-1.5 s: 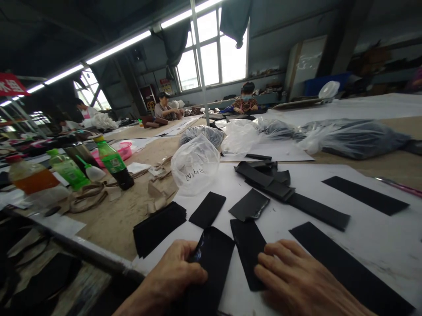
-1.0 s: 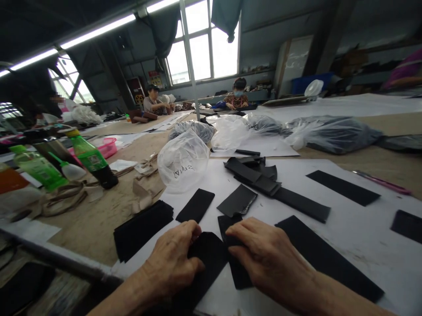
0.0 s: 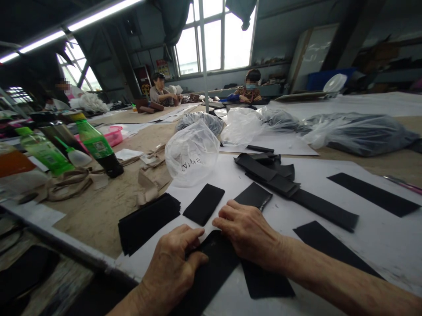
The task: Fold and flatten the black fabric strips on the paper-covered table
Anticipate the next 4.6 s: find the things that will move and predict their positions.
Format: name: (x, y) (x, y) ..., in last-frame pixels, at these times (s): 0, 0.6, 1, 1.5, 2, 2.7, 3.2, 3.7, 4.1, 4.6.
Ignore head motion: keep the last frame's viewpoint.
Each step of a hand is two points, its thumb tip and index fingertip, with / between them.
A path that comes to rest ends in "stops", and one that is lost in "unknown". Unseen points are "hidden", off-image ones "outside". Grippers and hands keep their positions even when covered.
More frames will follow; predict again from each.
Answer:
black fabric strip with glued edge: (211, 268) (213, 269) (216, 267) (209, 276) (200, 283) (197, 287) (194, 282) (196, 277) (196, 278) (203, 278)
left hand: (203, 253)/(209, 238) (199, 258)/(214, 251) (201, 264)/(214, 253) (190, 267)/(207, 253) (175, 279)/(192, 267) (178, 276)/(193, 267) (157, 282)/(177, 278) (163, 291)/(181, 279) (147, 304)/(171, 271) (148, 277)/(165, 275)
right hand: (225, 227)/(221, 235) (225, 243)/(230, 250) (234, 219)/(221, 227) (236, 265)/(218, 268) (227, 266)/(207, 257) (215, 260)/(202, 269) (210, 271)/(195, 273) unknown

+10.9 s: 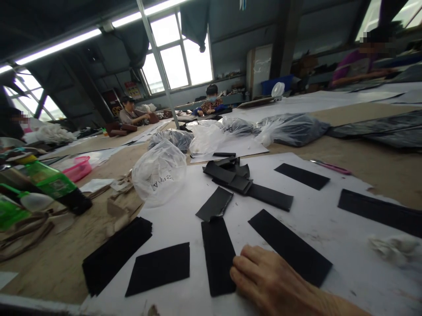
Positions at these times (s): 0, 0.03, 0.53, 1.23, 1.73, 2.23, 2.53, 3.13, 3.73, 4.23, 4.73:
black fabric strip with glued edge: hidden hidden hidden (236, 285) (232, 285) (238, 287) (243, 287) (240, 291) (244, 285) (243, 285) (225, 290)
black fabric strip with rounded corners: (218, 256) (218, 257) (262, 261) (353, 269) (341, 259) stops

